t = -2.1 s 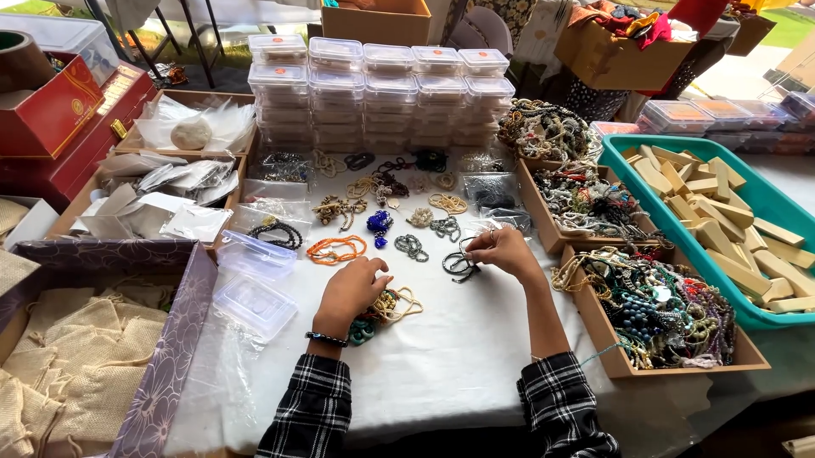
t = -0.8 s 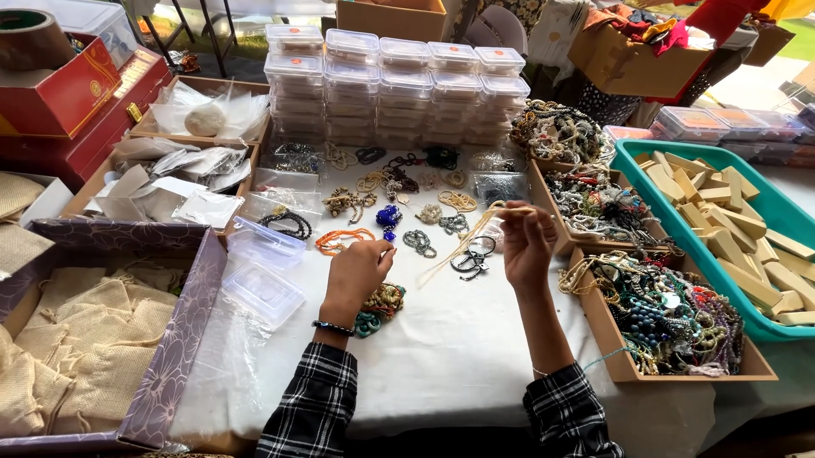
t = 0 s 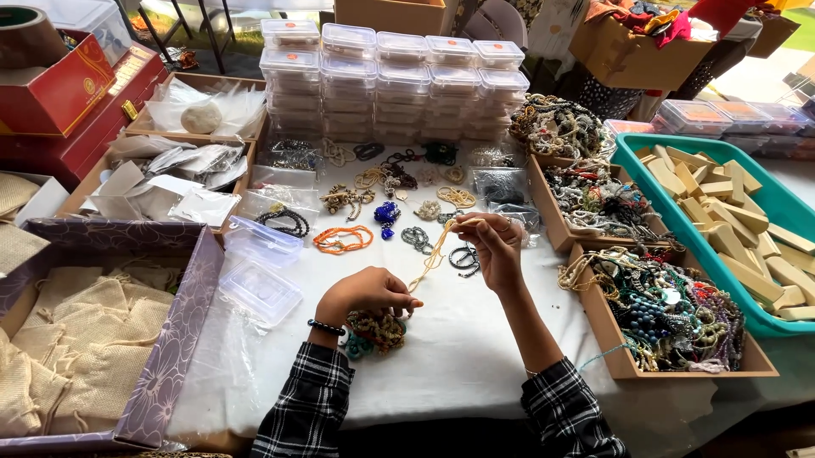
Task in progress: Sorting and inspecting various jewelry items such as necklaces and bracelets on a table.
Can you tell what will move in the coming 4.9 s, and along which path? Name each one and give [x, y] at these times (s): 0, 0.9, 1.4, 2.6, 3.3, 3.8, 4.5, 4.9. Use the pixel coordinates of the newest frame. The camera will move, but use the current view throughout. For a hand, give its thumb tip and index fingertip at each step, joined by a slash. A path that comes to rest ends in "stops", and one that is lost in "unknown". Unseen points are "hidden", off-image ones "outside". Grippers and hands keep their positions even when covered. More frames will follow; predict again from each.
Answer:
pale yellow bead necklace: [434, 254] [406, 281] [437, 271] stops
small beige bead strand: hidden hidden [468, 231] [427, 245] [413, 251] [406, 241] [401, 247] [401, 247]
left hand: [419, 306]/[405, 311] [395, 232]/[408, 245] [421, 278]/[425, 287] [421, 267]/[416, 231] [414, 252]/[416, 242] [401, 243]/[400, 232] [364, 234]/[365, 212] [366, 391]/[372, 366]
right hand: [483, 223]/[470, 219] [415, 277]/[415, 281] [489, 227]/[477, 231] [439, 240]/[435, 234] [425, 252]/[420, 241] [419, 256]/[415, 245] [468, 268]/[465, 255] unknown

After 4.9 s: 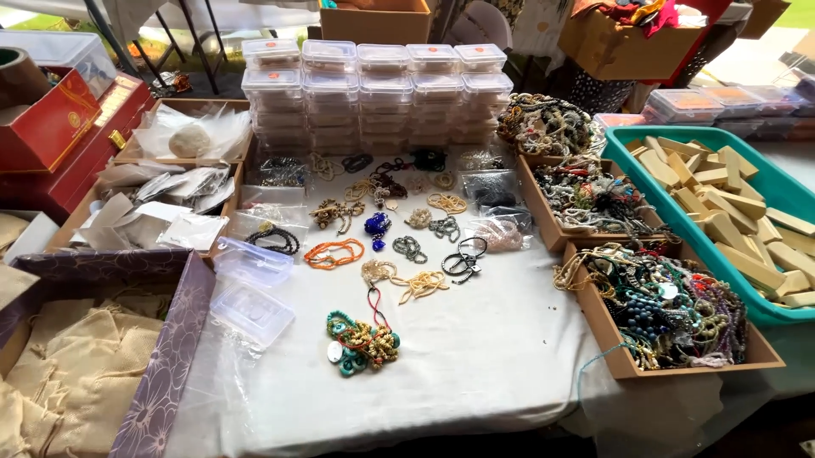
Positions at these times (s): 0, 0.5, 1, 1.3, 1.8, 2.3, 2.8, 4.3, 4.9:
thin red bead strand: [376, 305] [376, 305] [376, 305] [376, 305] [379, 322] [437, 267] [452, 274] [402, 265] [405, 297]
chunky gold bead necklace: [369, 342] [369, 342] [369, 342] [355, 359] [376, 349] [372, 346] [387, 338] [315, 270] [363, 303]

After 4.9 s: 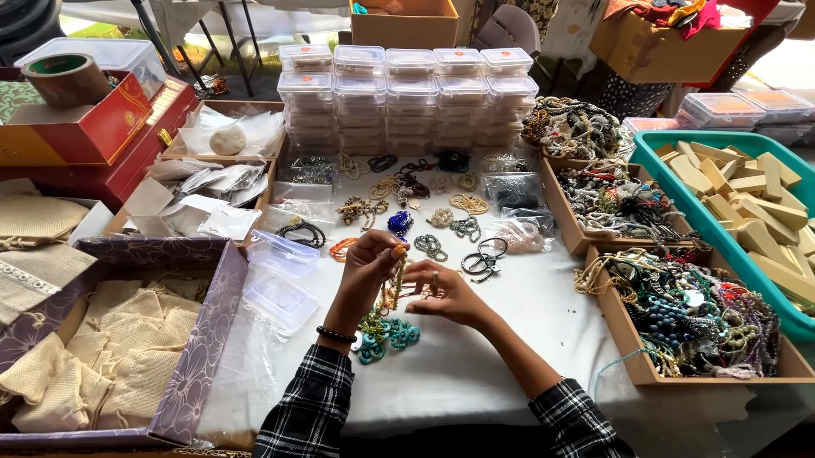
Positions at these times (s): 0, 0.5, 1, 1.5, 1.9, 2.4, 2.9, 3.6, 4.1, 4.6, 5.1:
thin red bead strand: [436, 272] [437, 299] [437, 299] [437, 299] [437, 299] [429, 302] [404, 268] [347, 253] [361, 277] stops
chunky gold bead necklace: [395, 277] [452, 261] [475, 245] [414, 285] [349, 268] [323, 271] [326, 264] [326, 271] [326, 272] [318, 276] [303, 285]
olive green necklace with white pendant: [371, 326] [371, 326] [371, 326] [371, 326] [371, 326] [371, 326] [371, 326] [371, 326] [371, 326] [357, 326] [412, 274]
left hand: [393, 248]/[392, 244] [391, 242]/[390, 236] [411, 269]/[412, 261] [420, 274]/[424, 274] [355, 249]/[350, 248] [326, 264]/[325, 254] [340, 272]/[335, 258] [337, 271]/[341, 271] [335, 269]/[340, 269] [378, 257]/[376, 251] [407, 270]/[419, 288]
right hand: [409, 308]/[403, 286] [526, 249]/[518, 252] [545, 236]/[527, 225] [444, 274]/[438, 267] [453, 317]/[444, 301] [449, 291]/[448, 285] [427, 230]/[426, 228] [377, 211]/[379, 209] [369, 270]/[371, 264] [381, 325]/[378, 312] [436, 257]/[429, 258]

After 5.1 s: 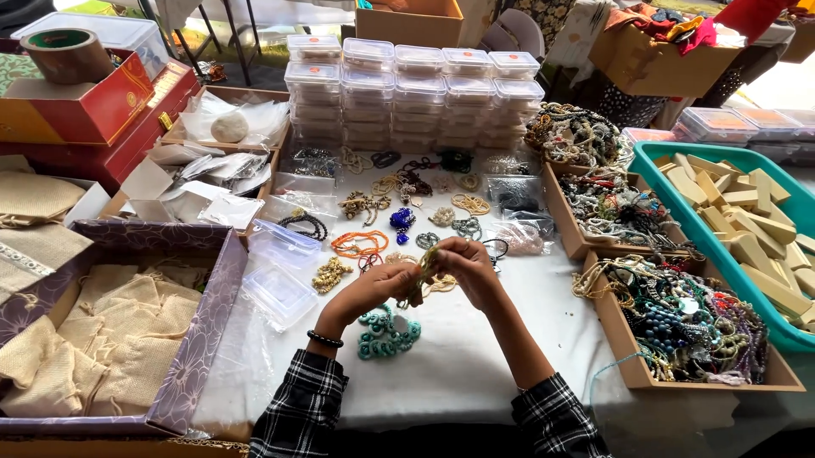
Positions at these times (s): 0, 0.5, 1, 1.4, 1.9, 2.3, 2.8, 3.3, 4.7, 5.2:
olive green necklace with white pendant: [424, 270] [422, 260] [317, 264] [317, 264] [317, 264] [317, 264] [317, 264] [358, 246] [438, 274] [355, 223]
clear plastic hinged box: [280, 271] [280, 271] [280, 271] [281, 257] [73, 317] [39, 431] hidden hidden hidden hidden
left hand: [412, 267]/[423, 285] [411, 264]/[413, 264] [336, 253]/[302, 226] [314, 274]/[301, 238] [177, 279]/[124, 324] [84, 447]/outside [282, 243]/[267, 221] [356, 252]/[354, 248] [423, 243]/[453, 257] [344, 210]/[356, 219]
right hand: [440, 255]/[433, 255] [446, 250]/[437, 248] [456, 243]/[448, 245] [445, 251]/[438, 255] [449, 247]/[441, 249] [447, 245]/[438, 246] [447, 247]/[436, 249] [446, 245]/[435, 249] [452, 246]/[441, 251] [458, 228]/[436, 235]

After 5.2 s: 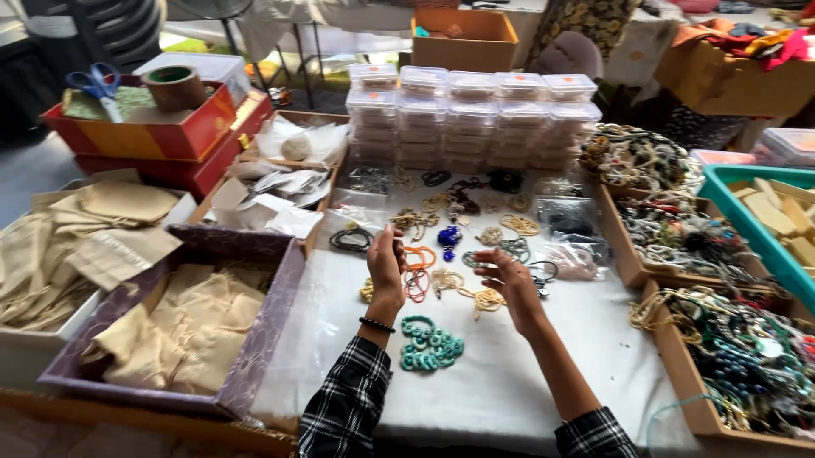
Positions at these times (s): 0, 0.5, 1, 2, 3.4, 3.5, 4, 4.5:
olive green necklace with white pendant: [396, 244] [325, 253] [321, 257] [315, 264] stops
turquoise ring bead necklace: [429, 346] [429, 346] [429, 346] [433, 343] [491, 288] [483, 285] [477, 312] [452, 288]
left hand: [386, 230]/[397, 239] [294, 223]/[317, 226] [354, 246]/[352, 256] [442, 280]/[449, 288] [441, 273]/[435, 303] [419, 253]/[422, 283] [433, 263]/[466, 301] [413, 247]/[448, 244]
right hand: [497, 252]/[475, 258] [469, 268]/[453, 273] [456, 285]/[443, 285] [454, 317]/[449, 312] [580, 248]/[569, 250] [569, 247]/[556, 249] [483, 284]/[482, 283] [471, 306]/[465, 290]

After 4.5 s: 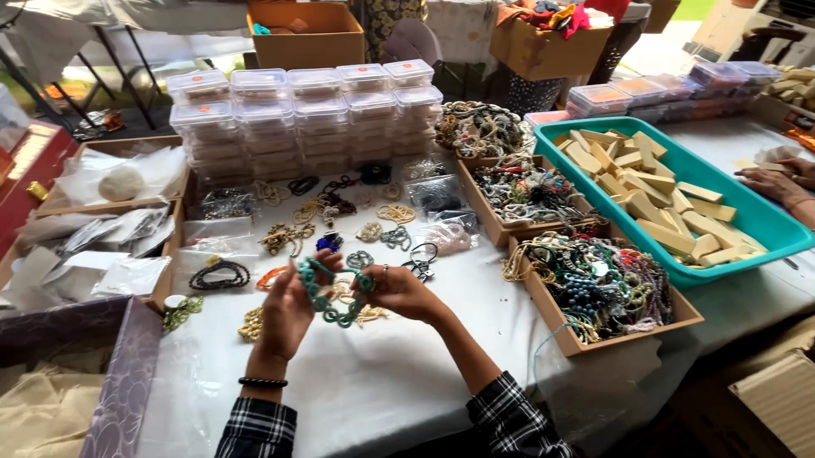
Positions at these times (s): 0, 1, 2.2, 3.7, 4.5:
turquoise ring bead necklace: [331, 293] [354, 271] [482, 272] stops
cobalt blue bead necklace: [329, 243] [329, 243] [333, 238] [197, 331] [197, 331]
bundled ivory pearl strand: [369, 233] [369, 233] [378, 231] [515, 326] [515, 326]
left hand: [283, 262]/[324, 248] [356, 255]/[367, 262] [337, 236]/[330, 226] [312, 293]/[323, 274] [315, 307]/[316, 308]
right hand: [362, 303]/[354, 288] [347, 307]/[348, 244] [397, 234]/[378, 224] [499, 311]/[481, 291] [387, 307]/[377, 291]

